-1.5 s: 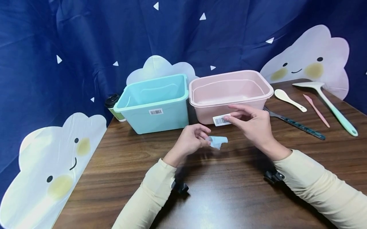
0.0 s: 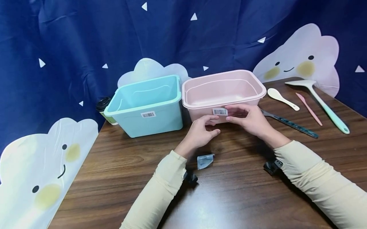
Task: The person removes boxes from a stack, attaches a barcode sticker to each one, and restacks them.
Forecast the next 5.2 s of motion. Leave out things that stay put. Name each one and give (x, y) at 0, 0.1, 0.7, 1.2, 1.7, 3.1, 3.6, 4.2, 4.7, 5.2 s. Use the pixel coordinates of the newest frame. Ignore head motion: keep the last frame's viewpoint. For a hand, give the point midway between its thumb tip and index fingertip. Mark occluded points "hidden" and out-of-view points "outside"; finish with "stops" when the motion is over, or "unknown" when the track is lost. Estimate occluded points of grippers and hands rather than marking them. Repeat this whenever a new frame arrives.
left hand: (223, 124) (223, 123) (223, 122) (223, 122) (223, 122) (222, 121) (216, 121) (195, 113) (193, 110) (192, 109)
right hand: (230, 113) (230, 112) (230, 113) (229, 114) (228, 115) (228, 114) (231, 112) (249, 93) (262, 88) (263, 89)

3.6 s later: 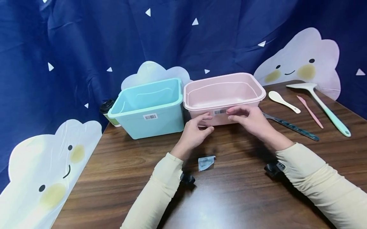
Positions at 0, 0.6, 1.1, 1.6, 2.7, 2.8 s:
pink plastic box: (224, 99) (224, 99) (224, 99) (223, 99) (228, 92) (230, 91)
white barcode sticker: (220, 112) (220, 112) (220, 112) (220, 112) (224, 108) (225, 106)
left hand: (217, 122) (196, 114) (194, 112) (193, 111) (197, 108) (198, 108)
right hand: (232, 114) (249, 96) (263, 90) (263, 92) (269, 87) (270, 86)

